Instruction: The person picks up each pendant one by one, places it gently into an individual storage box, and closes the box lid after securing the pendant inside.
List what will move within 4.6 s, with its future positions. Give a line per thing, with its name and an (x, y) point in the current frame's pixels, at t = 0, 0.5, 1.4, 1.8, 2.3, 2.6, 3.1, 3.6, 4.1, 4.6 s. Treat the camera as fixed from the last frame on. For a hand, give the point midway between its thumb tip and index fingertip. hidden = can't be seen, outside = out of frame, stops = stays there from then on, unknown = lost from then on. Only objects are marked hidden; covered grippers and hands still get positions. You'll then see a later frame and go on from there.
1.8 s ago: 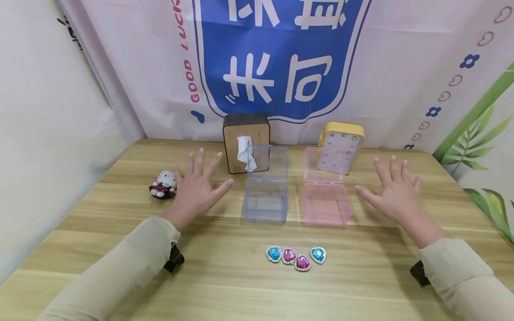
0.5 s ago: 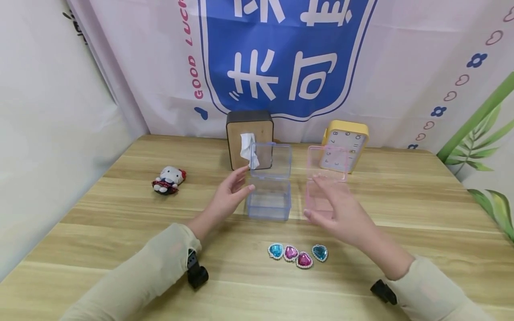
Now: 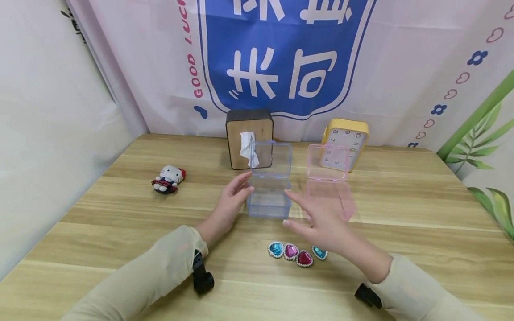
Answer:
blue heart pendant: (275, 250) (275, 250) (274, 249) (274, 245) (275, 243) (278, 237) (277, 228) (279, 202) (274, 192) (273, 198)
right hand: (278, 206) (263, 227) (261, 244) (263, 244) (265, 244) (269, 236) (269, 222) (275, 197) (271, 187) (268, 193)

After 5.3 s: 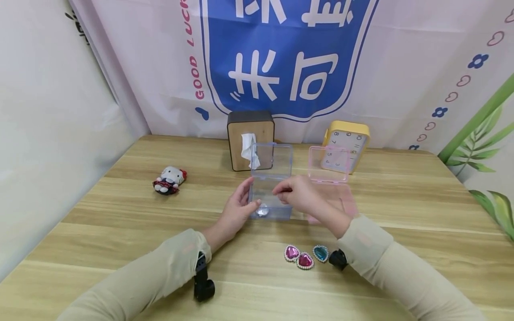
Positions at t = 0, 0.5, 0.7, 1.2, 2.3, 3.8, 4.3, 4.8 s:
pink heart pendant: (291, 253) (291, 253) (291, 253) (291, 253) (289, 251) (287, 239) (286, 231) (284, 219)
right hand: (269, 195) (272, 195) (274, 203) (281, 231) (281, 251) (280, 236) (279, 227) (279, 214)

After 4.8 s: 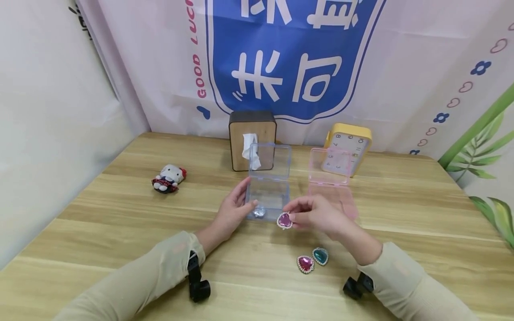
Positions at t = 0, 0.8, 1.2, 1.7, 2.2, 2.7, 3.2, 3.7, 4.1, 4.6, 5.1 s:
pink heart pendant: (285, 220) (279, 196) (278, 199) (274, 212) stops
left hand: (247, 190) (247, 190) (247, 190) (247, 190) (247, 190) (249, 178) (277, 178) (301, 182) (309, 186) (312, 189) (312, 191)
right hand: (280, 215) (275, 191) (273, 193) (271, 194) (274, 194) (288, 196) (301, 216) (303, 243) (298, 257) (296, 259) (298, 262)

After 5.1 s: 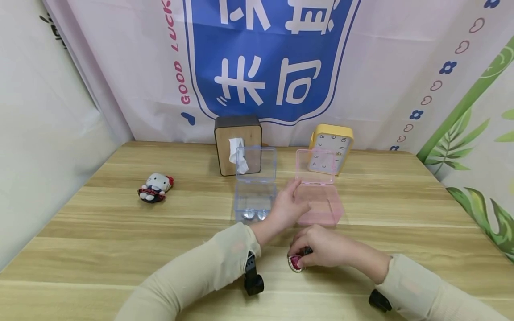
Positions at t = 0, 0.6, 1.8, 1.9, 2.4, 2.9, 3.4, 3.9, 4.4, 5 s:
pink heart pendant: (296, 262) (298, 261) (309, 253) (311, 248) (319, 229) (323, 209) (317, 203) (313, 209) (317, 213) (317, 213)
right hand: (287, 262) (293, 261) (298, 247) (300, 242) (308, 222) (315, 204) (312, 199) (308, 203) (309, 198) (311, 217)

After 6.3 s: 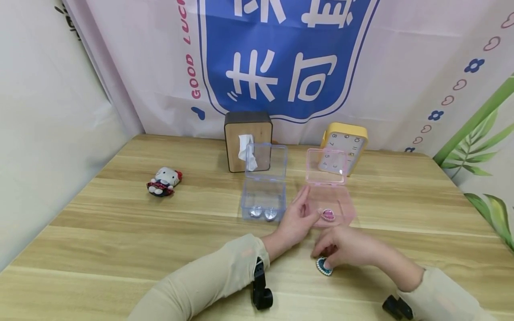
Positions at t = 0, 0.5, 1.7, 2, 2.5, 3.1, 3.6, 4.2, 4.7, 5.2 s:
blue heart pendant: (324, 266) (324, 265) (327, 257) (328, 249) (330, 231) (330, 202) (320, 207) (317, 209) stops
right hand: (310, 262) (314, 262) (316, 251) (318, 242) (320, 223) (325, 196) (315, 201) (311, 204) (316, 194) (335, 170)

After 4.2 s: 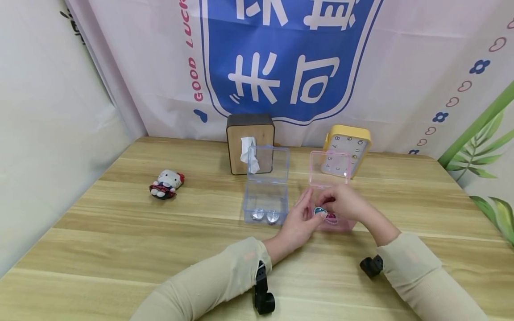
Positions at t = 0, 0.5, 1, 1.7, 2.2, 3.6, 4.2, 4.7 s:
clear pink box with hinged lid: (332, 192) (332, 192) (332, 192) (332, 192) (332, 193) (335, 199) (337, 205) (336, 208)
right hand: (313, 207) (318, 196) (338, 172) (350, 162) (344, 162) (351, 179) (354, 186) (352, 193)

